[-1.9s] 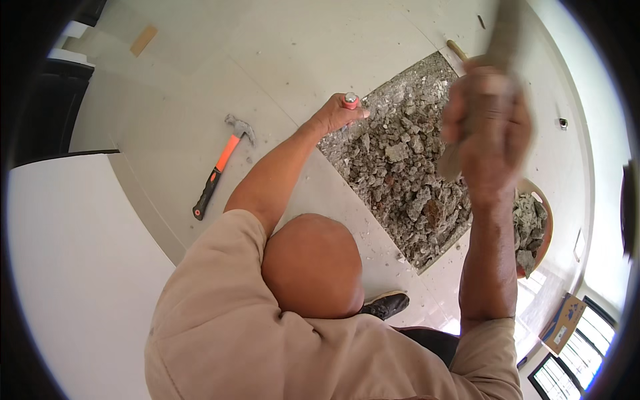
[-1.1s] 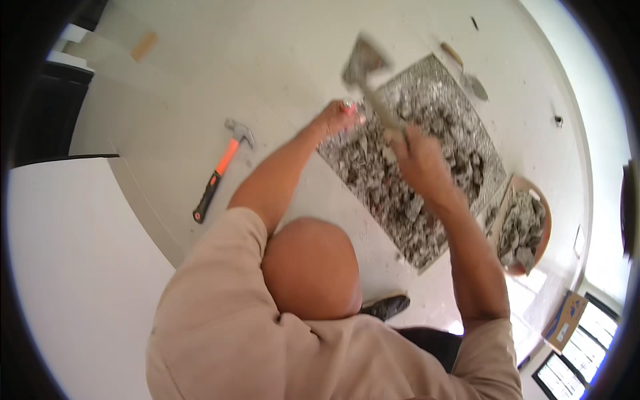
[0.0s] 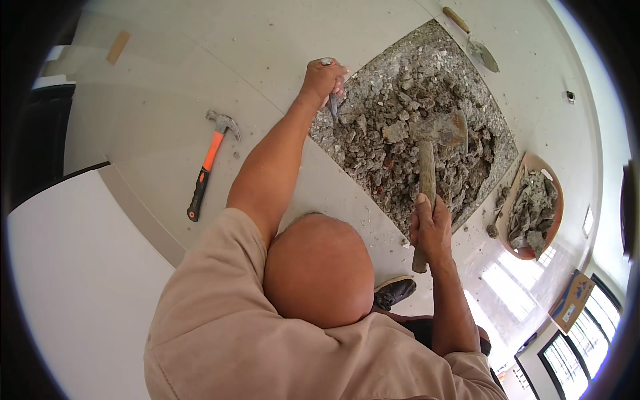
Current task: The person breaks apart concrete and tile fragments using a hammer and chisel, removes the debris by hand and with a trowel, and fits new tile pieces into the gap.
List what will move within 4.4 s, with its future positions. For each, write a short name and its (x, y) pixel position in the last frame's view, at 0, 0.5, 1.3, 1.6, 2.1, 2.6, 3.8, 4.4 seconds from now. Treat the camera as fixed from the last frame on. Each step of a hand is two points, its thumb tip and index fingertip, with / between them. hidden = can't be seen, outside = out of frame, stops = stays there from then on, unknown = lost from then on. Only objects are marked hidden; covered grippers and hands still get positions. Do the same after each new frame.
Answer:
wooden-handled hatchet: (427, 165) (417, 167) (548, 70) (403, 25) (409, 3) outside (449, 153) (442, 175)
red-handled steel chisel: (331, 90) (342, 90) (345, 68) (344, 67) (341, 67) (343, 69) (336, 73) (330, 73)
left hand: (350, 69)/(339, 74) (367, 91)/(352, 99) (369, 65)/(357, 71) (366, 67)/(354, 72) (364, 68)/(355, 73) (365, 74)/(354, 77) (338, 40)/(327, 50) (325, 40)/(316, 50)
right hand: (421, 193)/(418, 208) (412, 202)/(414, 218) (476, 93)/(451, 90) (420, 74)/(423, 94) (422, 48)/(420, 72) (414, 47)/(416, 70) (439, 179)/(437, 194) (430, 202)/(428, 214)

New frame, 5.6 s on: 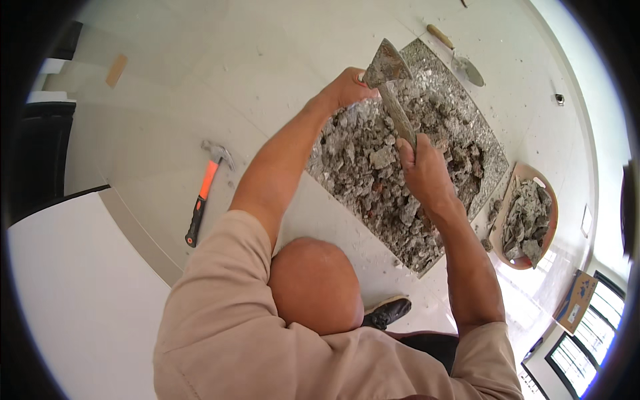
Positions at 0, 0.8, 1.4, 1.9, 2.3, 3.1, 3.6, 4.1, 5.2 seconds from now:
wooden-handled hatchet: (394, 105) (449, 131) (426, 194) (435, 175) stops
red-handled steel chisel: (360, 85) (339, 81) (333, 110) (252, 125) stops
left hand: (384, 96)/(370, 98) (360, 67)/(347, 74) (355, 85)/(349, 93) (283, 110)/(272, 111) (284, 112)/(275, 109) stops
right hand: (409, 140)/(412, 145) (444, 171)/(439, 186) (427, 214)/(423, 226) (353, 144)/(362, 121) (329, 145)/(337, 131) (335, 172)/(332, 158) (354, 138)/(352, 118) (355, 126)/(367, 110) (328, 178)/(328, 159)

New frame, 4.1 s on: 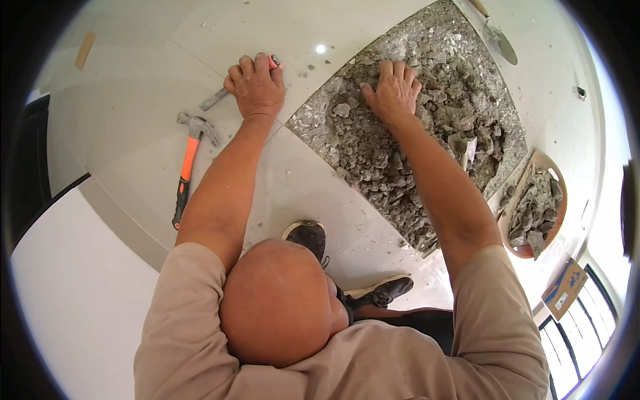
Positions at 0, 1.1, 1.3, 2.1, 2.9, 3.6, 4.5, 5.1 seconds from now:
wooden-handled hatchet: (467, 160) (467, 160) (467, 160) (474, 187) (380, 372) outside (419, 281) outside
red-handled steel chisel: (238, 85) (241, 82) (236, 80) (291, 75) (313, 117) (322, 120) (340, 80) (321, 78)
left hand: (281, 65)/(268, 61) (283, 65)/(270, 58) (279, 66)/(267, 60) (319, 49)/(309, 51) (345, 127)/(328, 132) (350, 127)/(333, 134) (373, 95)/(352, 98) (350, 95)/(333, 96)
right hand: (368, 86)/(384, 68) (334, 150)/(335, 127) (363, 176)/(360, 165) (455, 195)/(461, 190) (416, 248)/(409, 219) (390, 262)/(404, 231) (432, 231)/(425, 244) (465, 244)/(447, 199)

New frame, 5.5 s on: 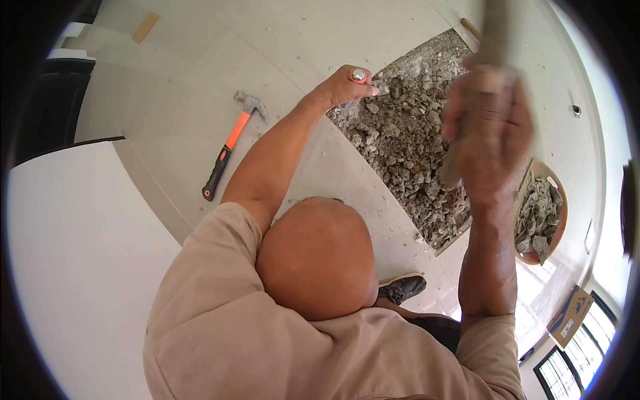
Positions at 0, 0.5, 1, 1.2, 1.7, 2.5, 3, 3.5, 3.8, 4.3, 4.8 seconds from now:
wooden-handled hatchet: (497, 40) (506, 41) (483, 34) (424, 75) (464, 75) (438, 130) (439, 155) (548, 110) (382, 93) (388, 105) (433, 133)
red-handled steel chisel: (358, 79) (354, 78) (354, 79) (361, 79) (372, 81) (354, 82) (355, 84) (348, 88) (352, 94) (345, 92) (338, 90)
left hand: (379, 92)/(365, 93) (376, 89)/(362, 90) (377, 90)/(363, 91) (381, 91)/(369, 91) (388, 93)/(374, 93) (376, 84)/(362, 83) (379, 91)/(367, 94) (372, 100)/(360, 100) (367, 103)/(362, 102) (361, 96)/(350, 96) (354, 88)/(343, 88)
right hand: (478, 75)/(463, 82) (486, 79)/(463, 88) (449, 70)/(439, 82) (418, 110)/(424, 118) (433, 107)/(435, 111) (432, 156)/(434, 170) (432, 180)/(429, 197) (501, 126)/(464, 123) (397, 127)/(408, 135) (390, 141)/(403, 149) (427, 163)/(426, 178)

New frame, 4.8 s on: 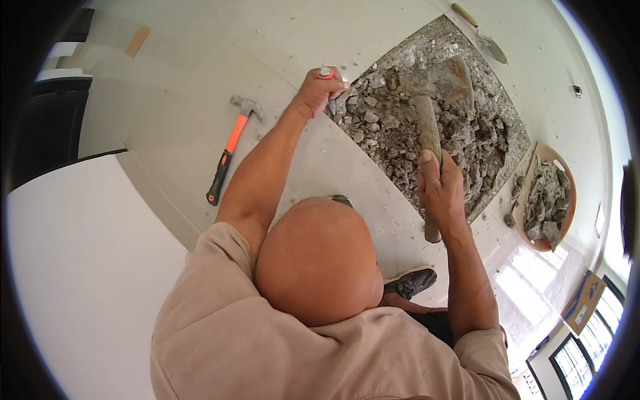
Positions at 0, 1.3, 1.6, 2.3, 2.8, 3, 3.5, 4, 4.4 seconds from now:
wooden-handled hatchet: (427, 122) (405, 158) stops
red-handled steel chisel: (329, 88) (390, 116) (387, 103) (385, 98) (405, 121) (396, 126) (370, 135) (361, 127) (357, 137)
left hand: (344, 84)/(333, 85) (397, 122)/(389, 115) (395, 108)/(386, 103) (392, 104)/(386, 102) (401, 123)/(414, 111) (346, 101)/(357, 87) (305, 107)/(312, 88) stops
right hand: (423, 152)/(424, 169) (423, 157)/(435, 148) (389, 109)/(399, 102) (381, 94)/(391, 93) (423, 127)/(425, 128) (411, 141)/(419, 141) (384, 141)/(384, 143) (367, 128)/(367, 136) (363, 147)/(361, 152)

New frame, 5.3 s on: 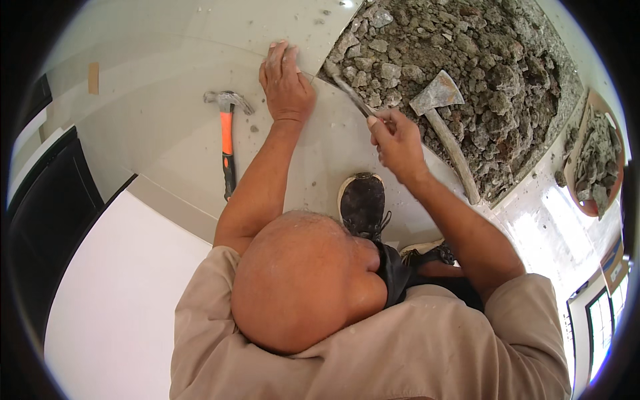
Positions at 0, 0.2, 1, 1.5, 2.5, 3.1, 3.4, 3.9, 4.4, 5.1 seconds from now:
wooden-handled hatchet: (442, 130) (442, 130) (442, 130) (463, 130) (555, 63) (554, 110) stops
red-handled steel chisel: (362, 106) (361, 102) (420, 128) (381, 90) outside outside outside outside stops
wooden-handled trowel: hidden hidden hidden hidden hidden (522, 15) (521, 68) (498, 159) (465, 165) (476, 155)
left hand: (296, 71)/(298, 49) (294, 71)/(296, 49) (296, 69)/(298, 49) (382, 62)/(387, 83) outside outside outside outside outside outside
right hand: (370, 120)/(372, 124) (374, 115)/(379, 122) (428, 133)/(433, 141) (435, 135)/(449, 124) (549, 75)/(558, 70) unknown

